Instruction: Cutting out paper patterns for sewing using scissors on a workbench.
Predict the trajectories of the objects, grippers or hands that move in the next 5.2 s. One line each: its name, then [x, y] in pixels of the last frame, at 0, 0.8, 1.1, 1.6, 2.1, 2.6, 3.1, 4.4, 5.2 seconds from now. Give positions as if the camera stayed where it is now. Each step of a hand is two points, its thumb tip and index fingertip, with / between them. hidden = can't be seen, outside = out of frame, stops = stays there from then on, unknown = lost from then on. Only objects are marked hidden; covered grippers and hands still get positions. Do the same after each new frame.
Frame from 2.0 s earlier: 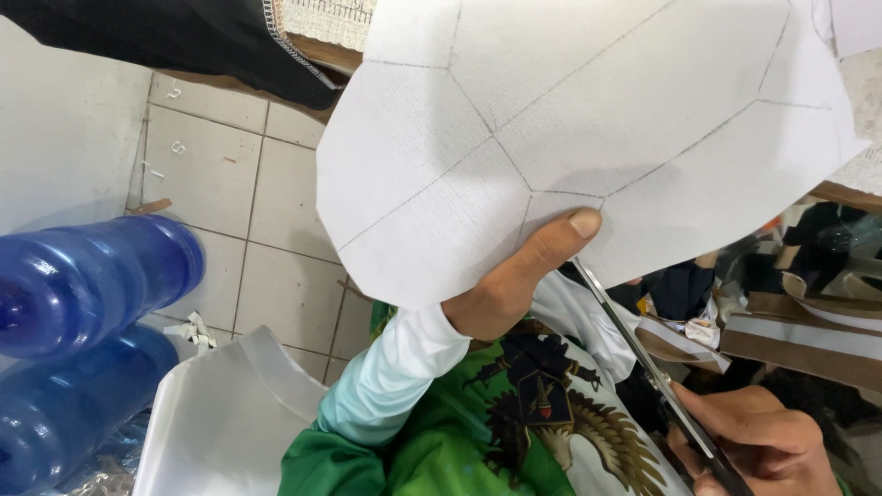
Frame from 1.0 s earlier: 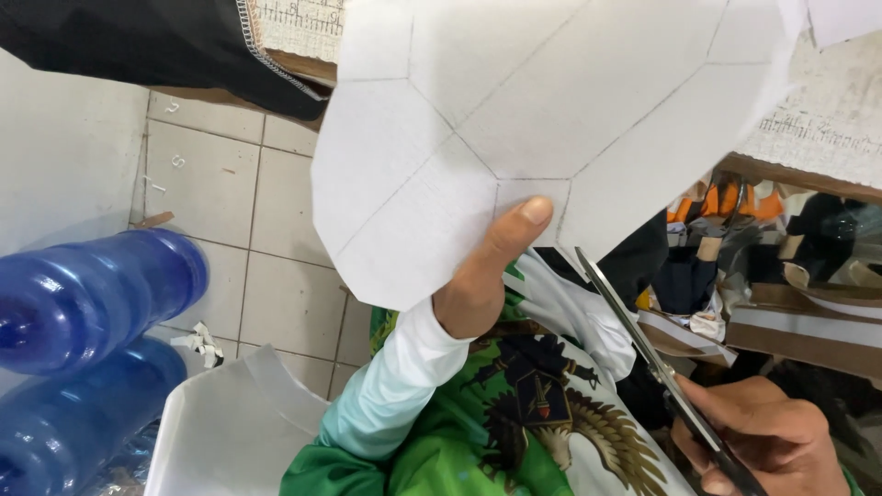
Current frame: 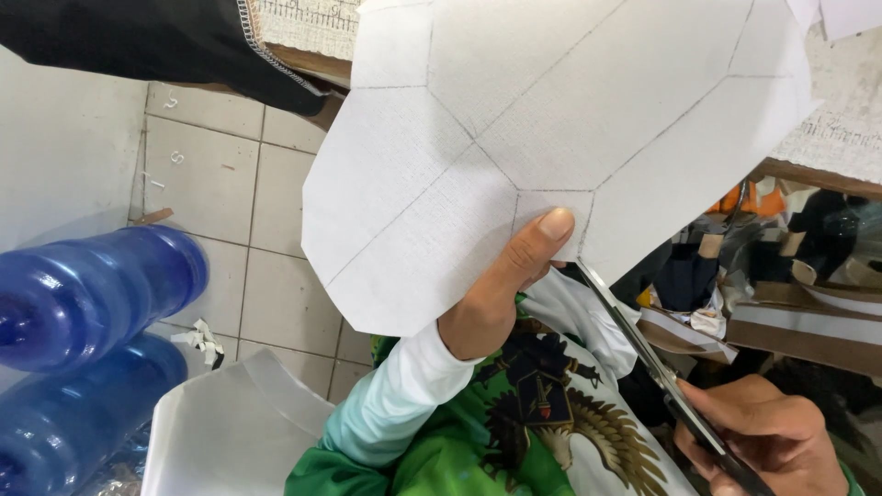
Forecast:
white pattern sheet with pencil lines: [551, 103] [605, 89] [600, 89] [594, 97] [598, 100] [606, 97] [604, 100] [612, 72] [642, 61]
large black-handled tailor's scissors: [670, 386] [685, 385] [697, 380] [682, 375] [676, 369] [666, 373] [661, 367] [655, 354] [666, 351]
left hand: [567, 230]/[529, 252] [603, 203]/[595, 280] [609, 220]/[602, 276] [628, 229]/[642, 263] [632, 230]/[638, 269] [644, 225]/[640, 204] [638, 245]/[589, 192] [637, 222]/[652, 230] [643, 237]/[646, 263]
right hand: [702, 465]/[683, 372] [714, 468]/[706, 381] [731, 474]/[716, 375] [709, 464]/[694, 370] [688, 457]/[690, 364] [696, 461]/[677, 367] [686, 453]/[682, 367] [664, 443]/[672, 352] [703, 458]/[689, 362]

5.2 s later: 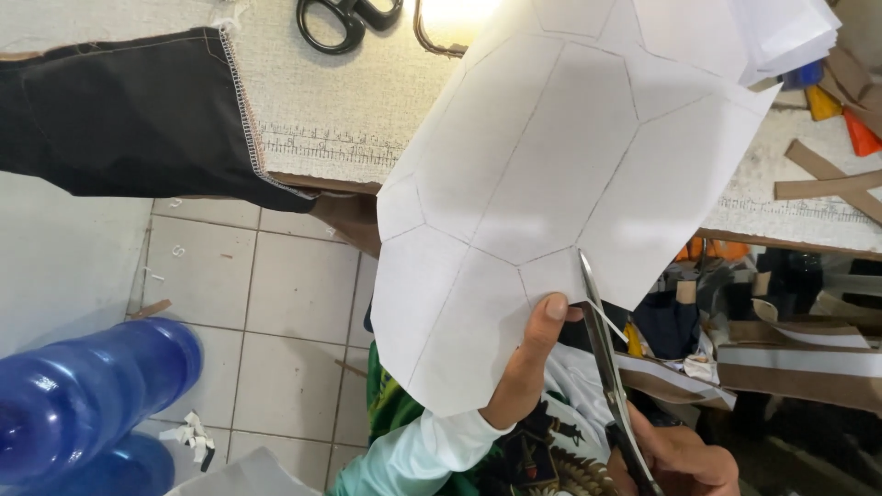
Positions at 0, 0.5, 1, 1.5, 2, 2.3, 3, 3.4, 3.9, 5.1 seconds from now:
white pattern sheet with pencil lines: [544, 172] [546, 171] [551, 173] [557, 180] [556, 177] [558, 178] [563, 181] [540, 179] [454, 165] [418, 161]
large black-handled tailor's scissors: [615, 400] [616, 401] [616, 400] [632, 406] [627, 407] [626, 412] [623, 412] [617, 414] [767, 368] [638, 377]
left hand: [566, 303]/[580, 323] [568, 299]/[573, 312] [565, 300]/[587, 319] [573, 306]/[598, 327] [570, 306]/[604, 329] [572, 306]/[606, 331] [573, 314]/[598, 283] [566, 313]/[590, 279] [434, 278]/[365, 232] [441, 267]/[394, 224]
right hand: outside/[637, 407] outside/[631, 404] outside/[655, 426] outside/[666, 450] outside/[640, 426] outside/[644, 434] outside/[631, 422] outside/[643, 452] [775, 422]/[753, 412] [686, 448]/[665, 373]

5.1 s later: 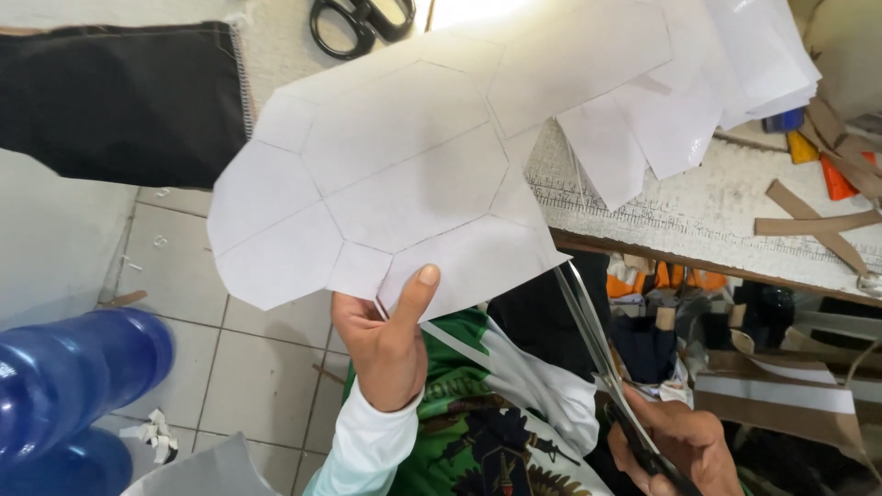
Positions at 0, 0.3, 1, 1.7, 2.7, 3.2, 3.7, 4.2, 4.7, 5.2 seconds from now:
white pattern sheet with pencil lines: [420, 165] [429, 176] [431, 178] [432, 179] stops
large black-handled tailor's scissors: [615, 393] [606, 377] [601, 365] [606, 368] [607, 362] [605, 361] [607, 362] [610, 366] stops
left hand: [434, 270]/[391, 224] [441, 275]/[411, 248] [454, 281]/[418, 263] [460, 284]/[420, 272] [466, 286]/[428, 262] [463, 284]/[423, 256] [464, 285]/[426, 263] stops
right hand: [657, 464]/[641, 390] [638, 449]/[622, 368] [630, 443]/[615, 357] [630, 442]/[620, 358] [631, 443]/[619, 358] [629, 441]/[617, 359] [626, 444]/[621, 362] [630, 446]/[628, 367] [628, 448]/[624, 367] [620, 446]/[622, 369]

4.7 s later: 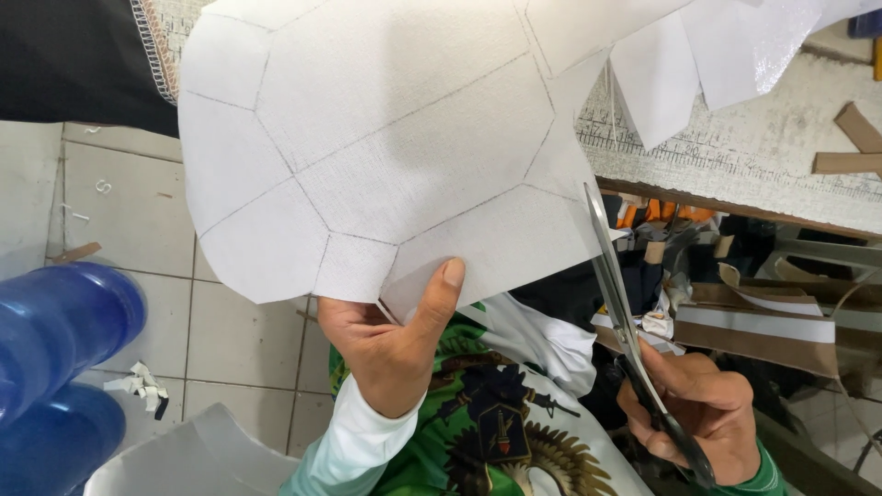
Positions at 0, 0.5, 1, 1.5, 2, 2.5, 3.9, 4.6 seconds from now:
white pattern sheet with pencil lines: [419, 127] [415, 123] [413, 116] [285, 101] outside outside [438, 63] [449, 72]
large black-handled tailor's scissors: [630, 342] [625, 344] [611, 356] [598, 357] [633, 260] [737, 162] [602, 374] [581, 355]
cut-out white paper piece with flaps: [692, 63] [692, 63] [692, 63] [692, 63] [668, 140] [754, 22] stops
left hand: [465, 262]/[413, 234] [460, 264]/[407, 233] [476, 295]/[437, 241] [387, 291]/[358, 264] [395, 123]/[246, 8] outside [418, 247]/[354, 165] [455, 256]/[395, 199]
right hand: [650, 435]/[648, 342] [640, 430]/[645, 344] [624, 439]/[638, 357] [606, 376]/[625, 396] [641, 361]/[643, 261] [735, 257]/[735, 141] [701, 437]/[631, 391] [621, 457]/[628, 373]

